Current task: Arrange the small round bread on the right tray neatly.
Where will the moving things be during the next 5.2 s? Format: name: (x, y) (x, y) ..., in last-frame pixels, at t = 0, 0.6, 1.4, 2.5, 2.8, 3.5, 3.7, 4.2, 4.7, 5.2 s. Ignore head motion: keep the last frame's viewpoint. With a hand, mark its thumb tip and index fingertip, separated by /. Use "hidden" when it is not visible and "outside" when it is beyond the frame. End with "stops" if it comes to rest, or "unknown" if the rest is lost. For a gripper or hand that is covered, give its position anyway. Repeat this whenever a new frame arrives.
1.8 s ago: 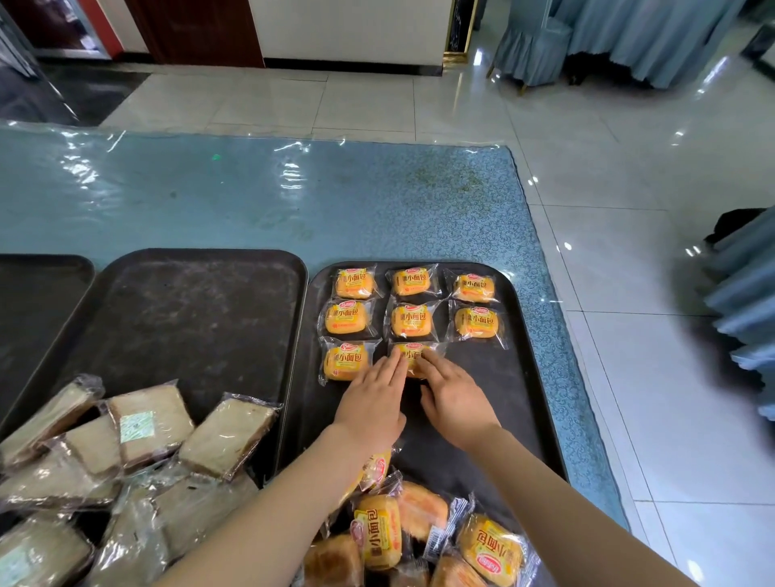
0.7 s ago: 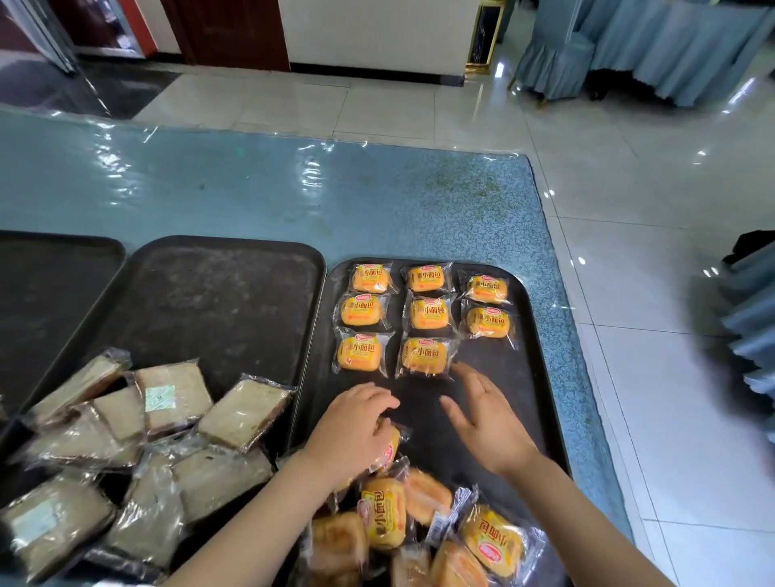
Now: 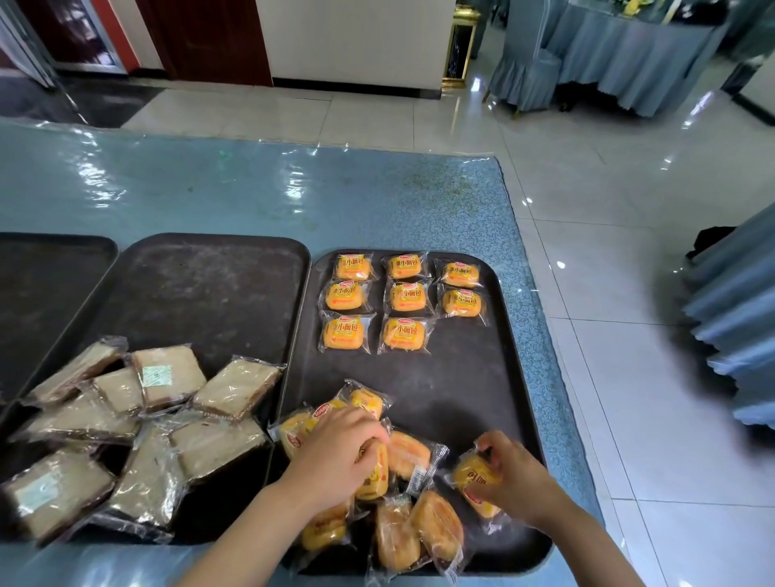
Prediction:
yellow wrapped small bread: (478, 484) (432, 416) (442, 377) (466, 338) stops
yellow wrapped small bread: (364, 403) (364, 403) (364, 403) (364, 403) (364, 403) (373, 393) (382, 380) (338, 378) (337, 365) (336, 363)
yellow wrapped small bread: (327, 414) (327, 414) (327, 414) (327, 414) (335, 420) (323, 454) (322, 454) (329, 410) stops
left hand: (381, 438)/(392, 441) (413, 426)/(415, 405) (384, 385)/(393, 377) (345, 380)/(357, 381) (331, 396)/(335, 380) (338, 440)/(343, 417) (341, 439)/(338, 402) (332, 380)/(331, 363) (336, 375)/(322, 357) (339, 393)/(337, 360)
right hand: (467, 491)/(475, 451) (434, 415)/(453, 423) (454, 393)/(452, 376) (452, 373)/(460, 341) (439, 377)/(432, 354) (381, 387)/(388, 382) (383, 371)/(384, 358) (355, 370)/(371, 346) (358, 392)/(356, 364) (350, 404)/(345, 366)

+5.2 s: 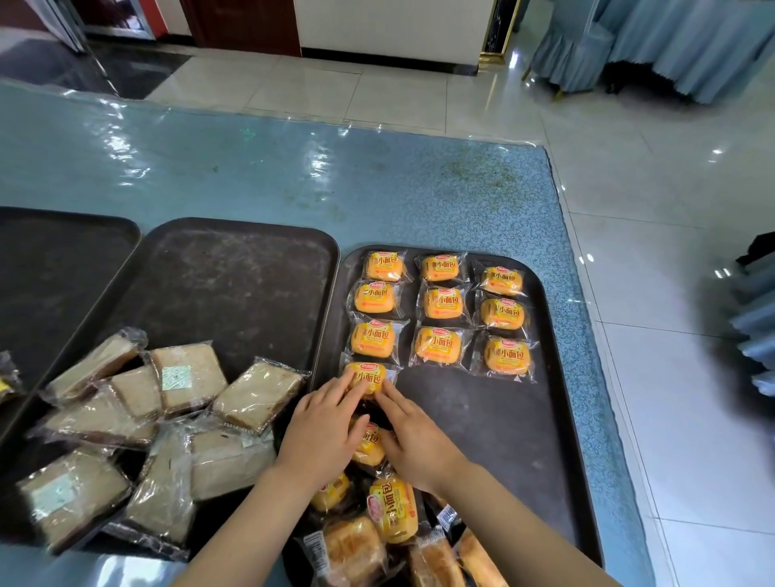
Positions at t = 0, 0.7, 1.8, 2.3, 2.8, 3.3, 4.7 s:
yellow wrapped small bread: (448, 487) (454, 488) (423, 456) (447, 409) (434, 389) stops
yellow wrapped small bread: (480, 560) (480, 560) (480, 560) (480, 560) (480, 560) (480, 560) (489, 473)
left hand: (367, 412)/(366, 373) (402, 453)/(416, 433) (406, 460)/(397, 399) (417, 441)/(420, 389) (436, 443)/(434, 387) (446, 455)/(456, 408) (487, 473)/(461, 451)
right hand: (379, 425)/(375, 382) (457, 499)/(469, 470) (467, 489)/(460, 467) (464, 418)/(474, 417) (448, 396)/(464, 393) (475, 522)/(484, 494) (512, 460)/(495, 452)

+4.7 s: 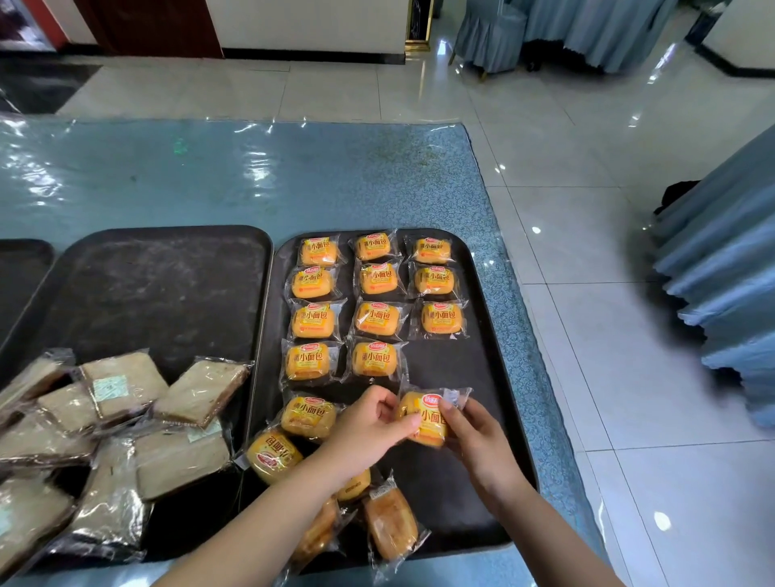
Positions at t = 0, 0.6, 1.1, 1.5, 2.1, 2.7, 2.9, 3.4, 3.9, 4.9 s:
yellow wrapped small bread: (425, 418) (450, 375) (448, 361) stops
yellow wrapped small bread: (391, 523) (391, 523) (391, 523) (391, 523) (399, 509) (409, 532) (409, 546) (415, 498) (418, 451) (429, 414)
left hand: (421, 417)/(401, 405) (377, 411)/(385, 398) (352, 408)/(359, 395) (292, 411)/(301, 403) (321, 449)/(333, 438) (390, 489)/(410, 451) (385, 488)/(403, 469) (378, 459)/(393, 451) (401, 432)/(403, 426) (401, 413)/(396, 396)
right hand: (442, 403)/(430, 400) (460, 366)/(490, 341) (432, 400)/(442, 359) (423, 418)/(415, 386) (382, 510)/(395, 448) (442, 474)/(430, 461) (400, 543)/(398, 496) (417, 490)/(410, 482) (428, 441)/(433, 425) (433, 438)/(434, 433)

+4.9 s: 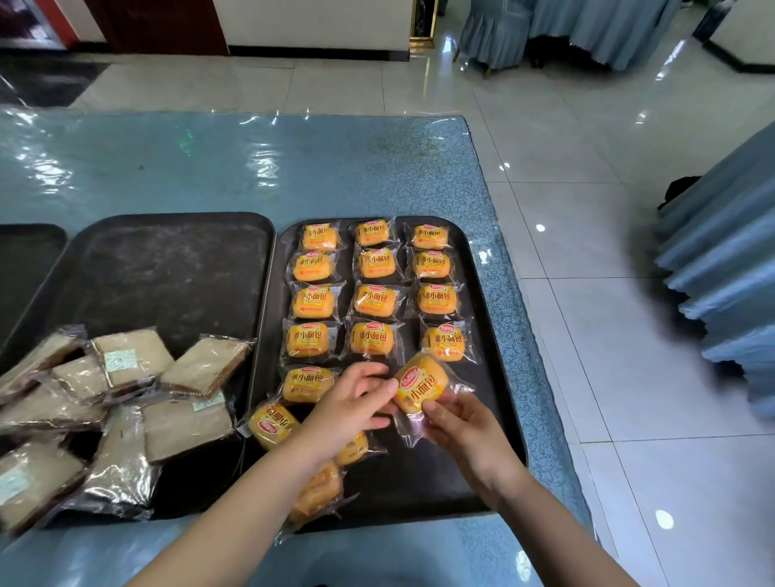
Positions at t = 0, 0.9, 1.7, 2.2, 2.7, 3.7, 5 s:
yellow wrapped small bread: (420, 382) (456, 386) stops
yellow wrapped small bread: (351, 447) (351, 447) (351, 447) (344, 433) (367, 436) (357, 415) (376, 392)
left hand: (394, 382)/(390, 367) (385, 417)/(395, 403) (359, 409)/(372, 401) (308, 406)/(318, 385) (311, 413)/(324, 393) (346, 411)/(345, 391) (324, 413)/(332, 382)
right hand: (424, 407)/(426, 402) (468, 383)/(480, 376) (454, 427)/(448, 387) (345, 441)/(369, 404) (364, 441)/(384, 423) (386, 407)/(389, 391) (365, 448)/(363, 404)

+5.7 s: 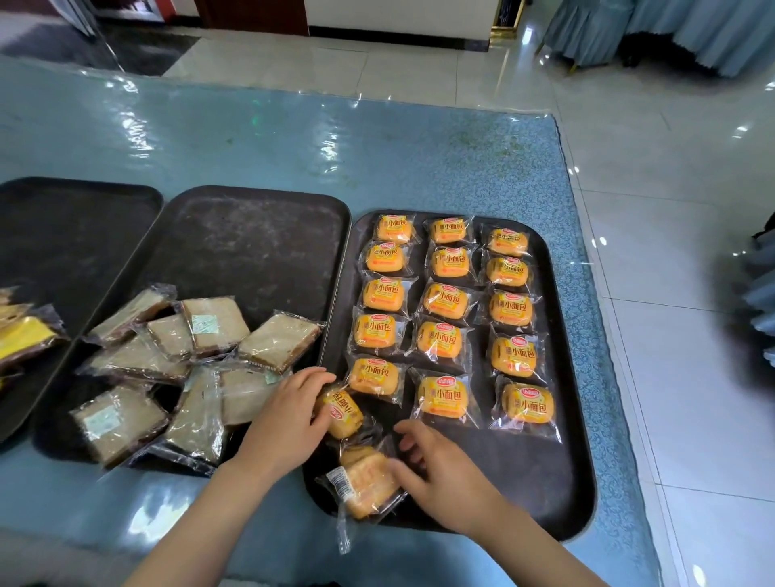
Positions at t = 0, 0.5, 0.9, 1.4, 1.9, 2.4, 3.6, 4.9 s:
yellow wrapped small bread: (369, 483) (390, 464) (436, 412) (466, 416) (479, 476) (482, 460) (539, 485) (541, 482)
yellow wrapped small bread: (358, 456) (358, 456) (358, 456) (358, 456) (358, 456) (358, 456) (358, 456) (360, 476)
left hand: (331, 404)/(335, 371) (351, 417)/(361, 409) (399, 397)/(409, 384) (442, 421)/(450, 389) (449, 437)/(485, 450) (469, 445)/(465, 431) (497, 514)/(530, 469) (341, 465)/(355, 455)
right hand: (386, 459)/(391, 424) (393, 464)/(402, 446) (438, 427)/(451, 394) (508, 447)/(498, 411) (501, 445)/(492, 433) (502, 463)/(520, 466) (549, 511)/(546, 480) (351, 492)/(377, 459)

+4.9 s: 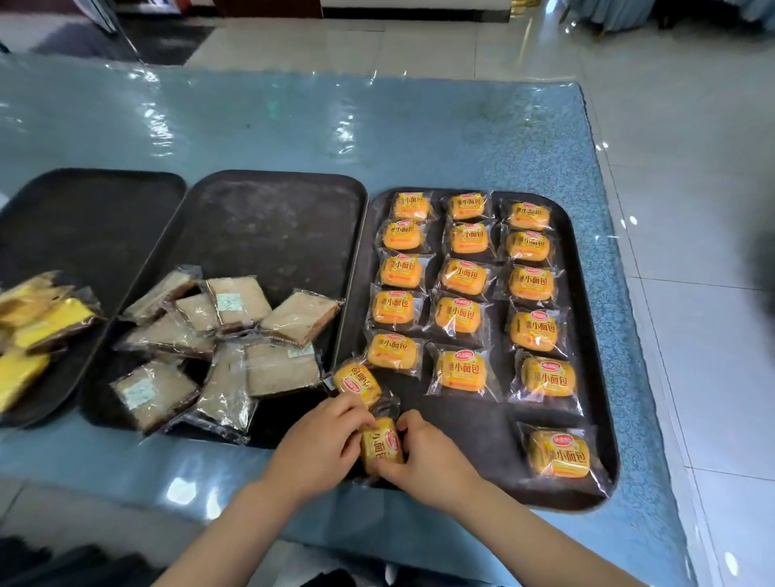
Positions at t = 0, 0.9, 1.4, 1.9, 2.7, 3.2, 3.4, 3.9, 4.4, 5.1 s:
yellow wrapped small bread: (380, 444) (449, 451) (473, 440) (475, 441) (471, 430) (464, 424) stops
yellow wrapped small bread: (357, 384) (357, 384) (357, 384) (357, 384) (357, 384) (365, 389) (363, 388) (362, 408) (374, 409) (379, 438)
left hand: (361, 433)/(375, 424) (428, 446)/(431, 406) (455, 446)/(447, 395) (463, 454)/(475, 420) (446, 440)/(453, 402) (365, 388)/(363, 361) (364, 389)/(363, 355) (348, 388)/(349, 381) (376, 383)/(386, 379) (366, 405)/(368, 407)
right hand: (371, 459)/(397, 430) (454, 460)/(445, 424) (484, 447)/(476, 429) (481, 471)/(473, 431) (473, 444)/(471, 415) (392, 421)/(394, 389) (375, 428)/(387, 387) (393, 401)/(383, 395) (405, 377)/(392, 366) (381, 424)/(393, 418)

